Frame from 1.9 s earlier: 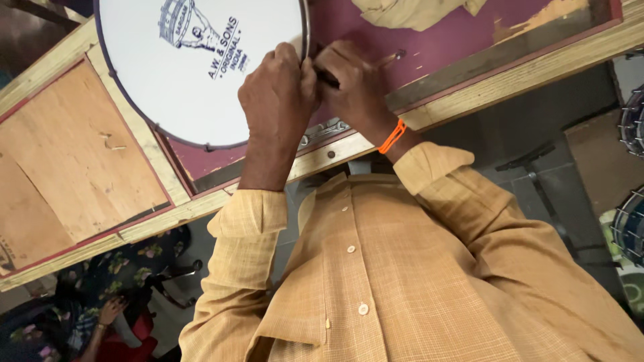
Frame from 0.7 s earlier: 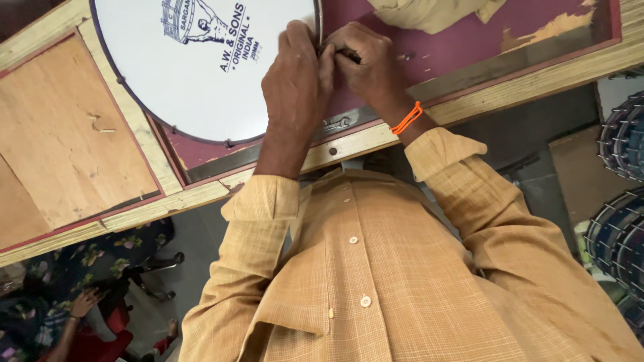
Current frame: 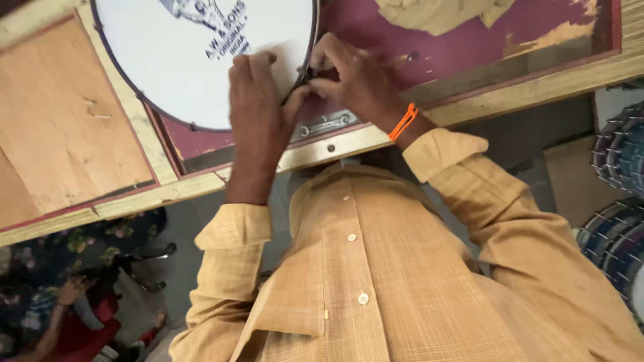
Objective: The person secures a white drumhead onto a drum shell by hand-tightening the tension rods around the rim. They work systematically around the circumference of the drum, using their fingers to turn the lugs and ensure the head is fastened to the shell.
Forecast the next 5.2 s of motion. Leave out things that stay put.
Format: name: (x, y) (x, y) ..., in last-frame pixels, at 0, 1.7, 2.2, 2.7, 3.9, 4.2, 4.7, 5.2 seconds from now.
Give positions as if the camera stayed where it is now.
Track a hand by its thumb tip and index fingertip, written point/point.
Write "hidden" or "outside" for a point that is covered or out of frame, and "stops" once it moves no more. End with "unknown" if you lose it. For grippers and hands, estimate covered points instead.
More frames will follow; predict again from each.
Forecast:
drum with white printed head: (204, 40) (216, 50) (238, 43) (231, 52) (194, 29) (202, 22) (207, 27) (230, 38)
left hand: (302, 91)/(271, 67) (210, 132)/(196, 124) (186, 121)/(183, 115) (172, 120)/(170, 116) (197, 115)/(178, 104) (203, 107)/(190, 113) (197, 111)/(184, 113) (189, 113)/(177, 110)

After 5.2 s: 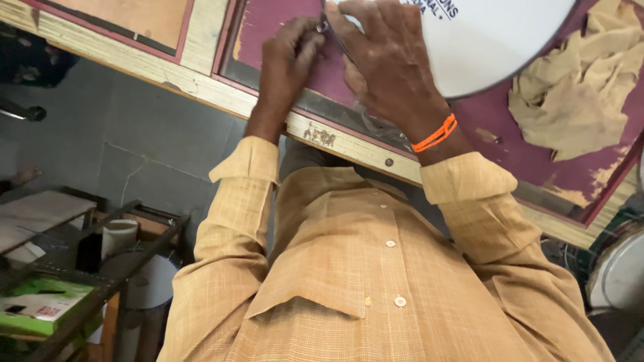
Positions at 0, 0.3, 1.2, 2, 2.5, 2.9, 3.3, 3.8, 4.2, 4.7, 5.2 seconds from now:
drum with white printed head: (458, 25) (460, 31) (431, 33) outside outside (447, 17) (436, 31) (430, 44) (439, 46) (427, 41) (433, 41)
crumpled beige cloth: (576, 90) (576, 90) (562, 117) outside (636, 223) (598, 196) stops
metal tension rod: hidden hidden hidden hidden hidden hidden hidden (423, 118) (421, 117) (422, 109) (446, 107)
left hand: (324, 39)/(317, 26) (326, 34)/(314, 28) (439, 109)/(456, 87) (411, 105)/(412, 99) (440, 106)/(439, 101) (453, 101)/(454, 97) (394, 52)/(398, 47) (410, 101)/(422, 93) (418, 91)/(428, 89) (426, 124)/(448, 109) (444, 116)/(457, 111)
right hand: (354, 61)/(336, 12) (353, 61)/(336, 11) (559, 122)/(608, 121) (581, 169)/(595, 173) (561, 145)/(566, 150) (544, 140)/(551, 144) (486, 159)/(480, 155) (426, 139)/(415, 134) (421, 134)/(424, 124) (425, 106)/(445, 104) (445, 114)/(455, 109)

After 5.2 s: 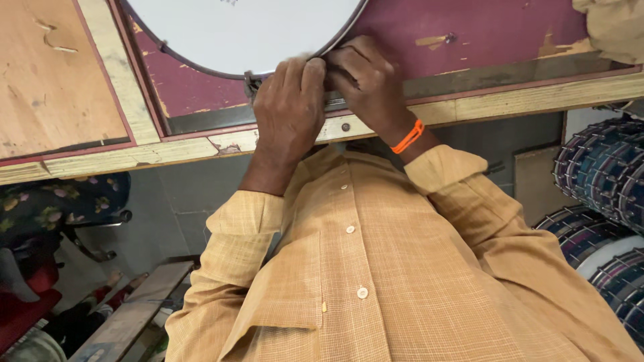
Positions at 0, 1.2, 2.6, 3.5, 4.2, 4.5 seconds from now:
drum with white printed head: (245, 20) (244, 14) (246, 10) outside outside outside
left hand: (315, 76)/(318, 65) (330, 54)/(315, 59) (326, 61)/(312, 63) (319, 66)/(306, 60) (326, 55)/(308, 58) (326, 53)/(312, 56)
right hand: (333, 67)/(334, 57) (334, 67)/(347, 52) (326, 67)/(337, 54) (326, 74)/(330, 50) (325, 65)/(327, 40) (324, 61)/(333, 40)

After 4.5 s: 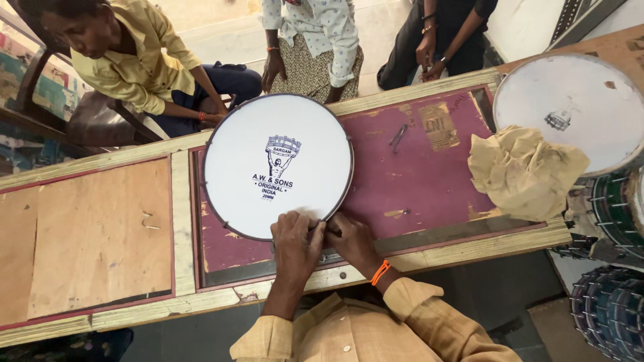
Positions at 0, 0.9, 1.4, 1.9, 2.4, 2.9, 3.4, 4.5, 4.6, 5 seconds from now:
metal tension rod: (325, 225) (324, 225) (325, 225) (348, 233) (370, 241) (352, 249) (334, 246) (343, 249) hidden hidden
left hand: (322, 226)/(313, 228) (322, 225)/(313, 229) (322, 227)/(313, 228) (298, 223)/(294, 212) (280, 229)/(274, 196) (312, 231)/(305, 201) (329, 239)/(325, 209) (336, 222)/(332, 200) (342, 221)/(331, 200) (341, 216)/(340, 211)
right hand: (323, 231)/(328, 218) (325, 233)/(328, 222) (325, 236)/(329, 225) (331, 240)/(332, 229) (361, 241)/(357, 233) (354, 237)/(352, 240) (338, 241)/(344, 236) (345, 251)/(348, 251) (362, 223)/(363, 225) (414, 158)/(411, 153)

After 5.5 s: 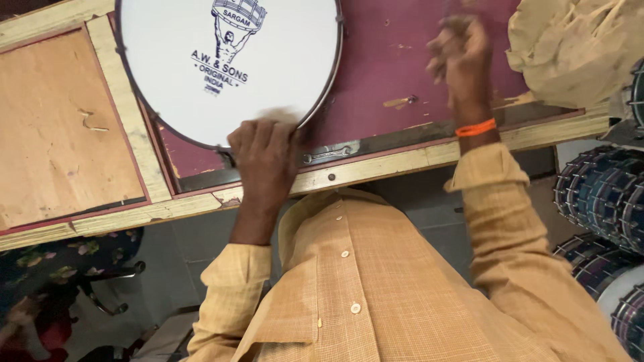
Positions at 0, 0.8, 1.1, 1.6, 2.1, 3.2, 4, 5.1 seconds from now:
drum with white printed head: (227, 52) (228, 66) (230, 75) (233, 83) (233, 86) (228, 75) (227, 79) (225, 71)
metal tension rod: (447, 30) (372, 85) (341, 108) (326, 106) (319, 107) (317, 107) (314, 111) hidden
left hand: (297, 132)/(292, 128) (284, 152)/(279, 137) (293, 147)/(290, 131) (301, 130)/(299, 122) (319, 117)/(312, 104) (319, 110)/(305, 119) (315, 117)/(299, 123) (319, 114)/(306, 121)
right hand: (438, 34)/(436, 25) (442, 42)/(440, 38) (345, 113)/(343, 109) (326, 113)/(328, 107) (325, 113)/(327, 107) (325, 114)/(330, 97) (323, 95)/(327, 97) unknown

